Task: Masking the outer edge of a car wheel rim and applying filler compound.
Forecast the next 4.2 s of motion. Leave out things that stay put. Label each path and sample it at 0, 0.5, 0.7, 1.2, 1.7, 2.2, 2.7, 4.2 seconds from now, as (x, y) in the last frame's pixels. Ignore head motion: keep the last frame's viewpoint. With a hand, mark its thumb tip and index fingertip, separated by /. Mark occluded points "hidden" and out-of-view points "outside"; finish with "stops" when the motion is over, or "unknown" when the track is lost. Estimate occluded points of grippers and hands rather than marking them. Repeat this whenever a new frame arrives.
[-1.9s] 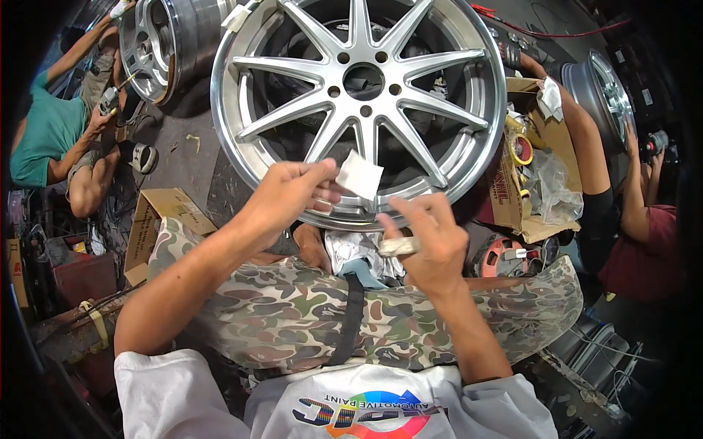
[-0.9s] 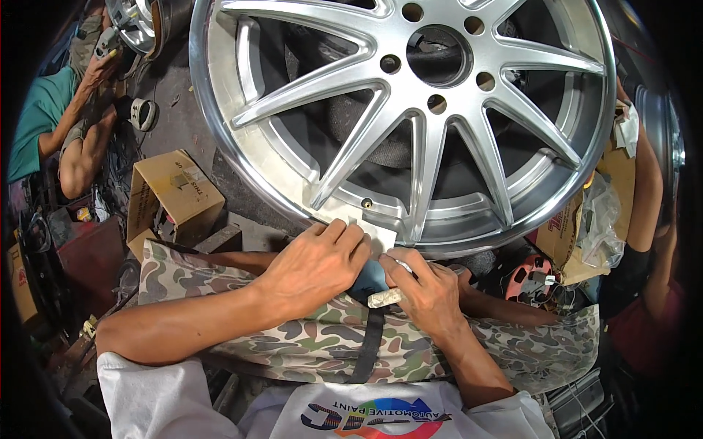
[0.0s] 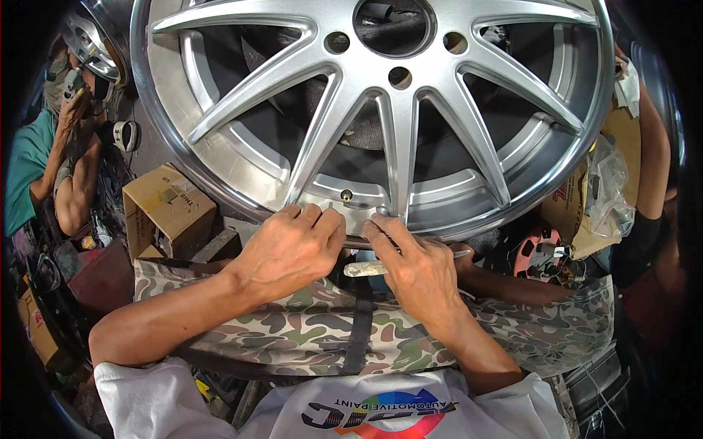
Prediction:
knife with tape-wrapped handle: (368, 269) (365, 260) (365, 260) (371, 268) (368, 262) (365, 259) (354, 260) (370, 256)
left hand: (321, 258)/(328, 225) (318, 248)/(329, 220) (319, 248)/(326, 226) (321, 255)/(331, 226) (317, 253)/(325, 229) (319, 247)/(325, 231) (312, 258)/(307, 256) (324, 281)/(330, 239)
right hand: (386, 256)/(375, 227) (390, 253)/(374, 220) (390, 254)/(374, 222) (387, 259)/(380, 227) (389, 255)/(374, 223) (386, 256)/(374, 225) (379, 256)/(378, 235) (364, 253)/(354, 231)

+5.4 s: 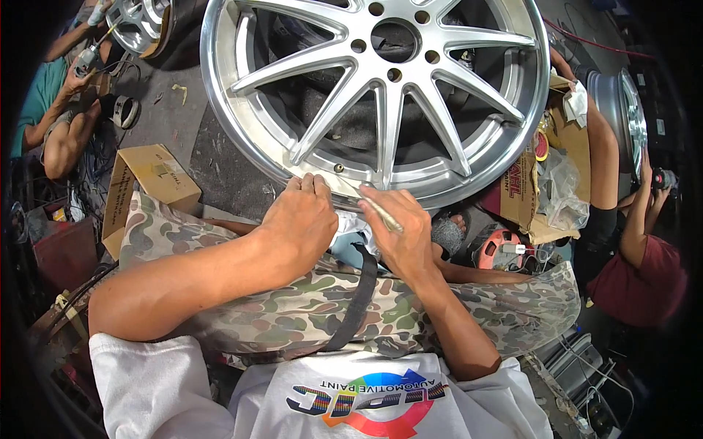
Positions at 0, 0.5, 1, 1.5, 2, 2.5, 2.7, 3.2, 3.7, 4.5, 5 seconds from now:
knife with tape-wrapped handle: (378, 210) (380, 207) (383, 210) (349, 195) (381, 225) (417, 233) (482, 240) (503, 214) (465, 222) (407, 244) (382, 254)
piece of masking tape: hidden hidden hidden hidden hidden hidden outside outside outside (430, 198) (383, 214)
left hand: (307, 223)/(310, 199) (307, 222)/(311, 198) (306, 223)/(309, 202) (311, 230)/(315, 198) (314, 229)/(315, 198) (331, 224)/(333, 196) (332, 221)/(338, 202) (307, 22)/(289, 13) outside (408, 171)/(387, 180) (366, 204)/(349, 204)
right hand: (367, 208)/(366, 192) (369, 205)/(368, 188) (369, 208)/(367, 191) (339, 195)/(337, 177) (381, 228)/(374, 202) (400, 228)/(400, 209) (449, 232)/(451, 226) (498, 213)/(502, 221) (460, 228)/(471, 230) (429, 225)/(420, 202) (390, 236)/(386, 225)

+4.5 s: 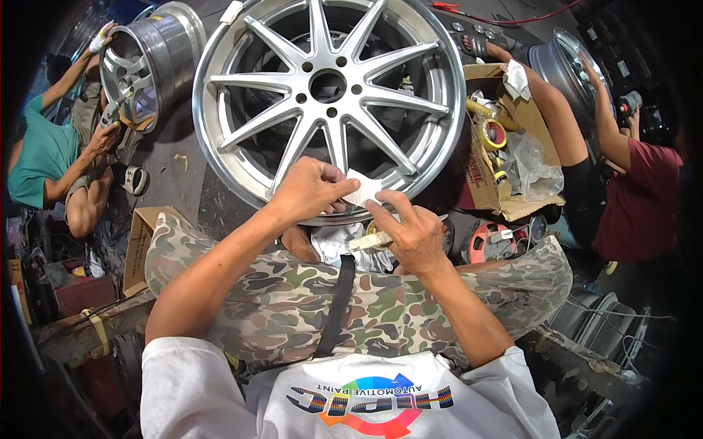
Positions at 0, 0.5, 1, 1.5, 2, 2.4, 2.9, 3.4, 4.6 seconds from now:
knife with tape-wrapped handle: (371, 240) (360, 259) (361, 255) (367, 251) (369, 233) (362, 224) (363, 219) (362, 225) (370, 236)
piece of masking tape: (361, 189) (343, 219) (340, 213) (342, 212) (345, 207) stops
left hand: (358, 182)/(346, 194) (337, 220)/(325, 225) (325, 233)/(321, 218) (319, 243)/(325, 229) (321, 241)/(331, 220) (318, 233)/(323, 218) (317, 236)/(323, 224) (321, 228)/(322, 226) (322, 232)/(327, 218)
right hand: (388, 222)/(372, 202) (365, 244)/(357, 233) (368, 244)/(359, 230) (372, 236)/(364, 226) (377, 222)/(369, 213) (377, 220)/(365, 210) (373, 217)/(367, 212) (376, 223)/(365, 213) (377, 233)/(368, 213)

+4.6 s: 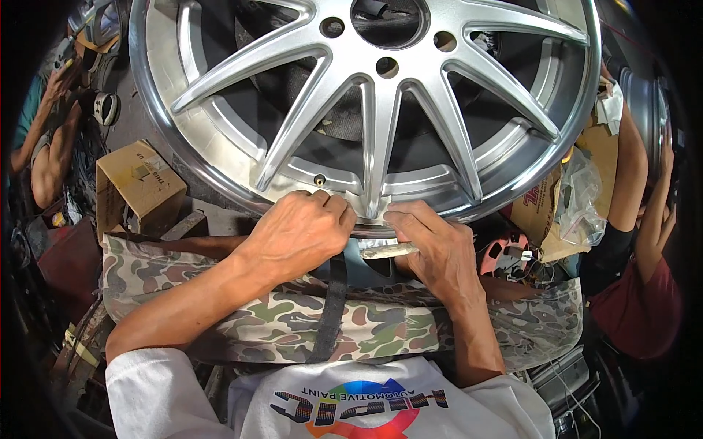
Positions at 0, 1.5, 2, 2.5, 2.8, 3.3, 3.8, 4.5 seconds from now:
knife with tape-wrapped handle: (390, 250) (385, 242) (384, 241) (379, 237) (388, 234) (508, 238) (413, 251) (400, 252)
left hand: (328, 229)/(338, 209) (324, 226)/(327, 215) (323, 225)/(327, 216) (323, 230)/(329, 218) (323, 235)/(341, 209) (331, 238)/(374, 210) (315, 248)/(338, 219) (310, 255)/(329, 221)
right hand: (400, 244)/(396, 220) (408, 241)/(391, 216) (407, 239)/(391, 215) (403, 241)/(392, 220) (399, 240)/(401, 221) (464, 219)/(462, 214) (400, 243)/(397, 226) (386, 244)/(381, 227)

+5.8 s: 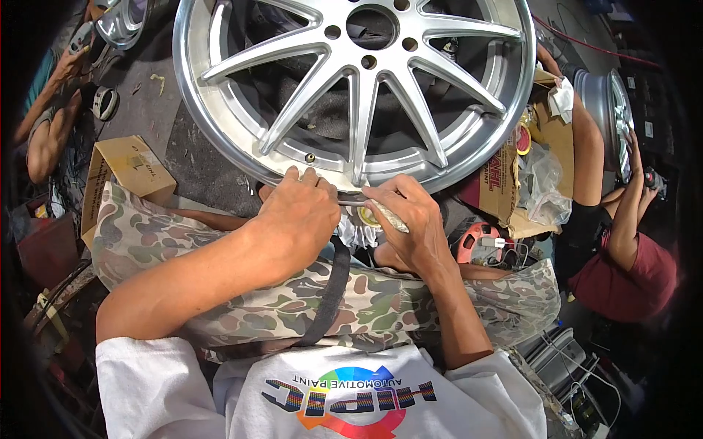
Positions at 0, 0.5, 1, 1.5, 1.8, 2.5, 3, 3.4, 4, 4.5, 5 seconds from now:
silver ten-spoke wheel rim: (371, 27) (371, 27) (371, 27) (371, 27) (371, 27) (368, 25) (380, 24) (387, 25) stops
knife with tape-wrapped handle: (389, 215) (391, 214) (395, 217) (523, 199) (522, 164) (510, 127) (482, 175) (475, 170) (488, 182) (339, 245) (339, 239)
piece of masking tape: hidden hidden hidden hidden outside outside outside outside (395, 12) (333, 176) (323, 182)
left hand: (302, 229)/(319, 197) (314, 217)/(329, 193) (316, 216)/(330, 193) (334, 220)/(363, 177) (356, 208)/(369, 192) (200, 39)/(194, 46) outside unknown
right hand: (374, 210)/(370, 192) (383, 211)/(377, 192) (389, 216)/(381, 192) (489, 188)/(479, 197) (513, 159)/(507, 176) (500, 116)/(490, 119) (466, 162)/(452, 167) (463, 162)/(454, 162) (466, 176)/(474, 177) (355, 220)/(342, 194) (349, 220)/(340, 200)

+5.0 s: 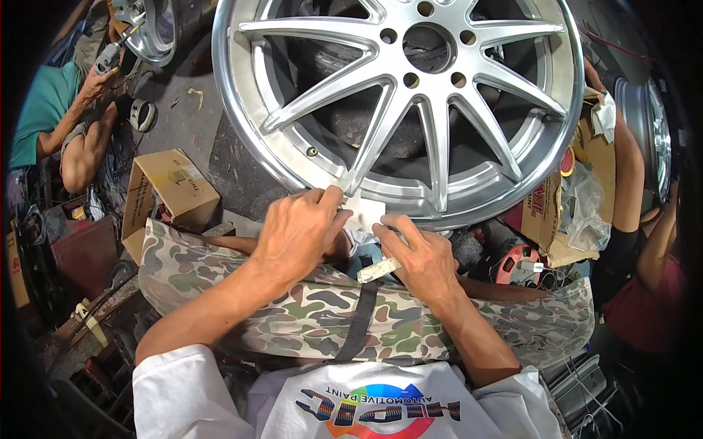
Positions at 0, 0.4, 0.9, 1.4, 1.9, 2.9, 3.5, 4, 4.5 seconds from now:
knife with tape-wrapped handle: (379, 269) (379, 271) (380, 247) (369, 251) (378, 249) (370, 247) (377, 243) stops
left hand: (347, 217)/(332, 207) (330, 251)/(339, 227) (326, 230)/(327, 218) (320, 237)/(332, 213) (325, 231)/(330, 218) (327, 227)/(340, 207) (329, 229)/(340, 207) (331, 232)/(331, 229) (341, 236)/(336, 232)
right hand: (390, 249)/(382, 231) (391, 249)/(381, 231) (389, 236)/(380, 220) (392, 246)/(383, 225) (400, 244)/(391, 222) (392, 238)/(384, 217) (394, 237)/(386, 213) (394, 236)/(387, 212) (394, 237)/(390, 219)

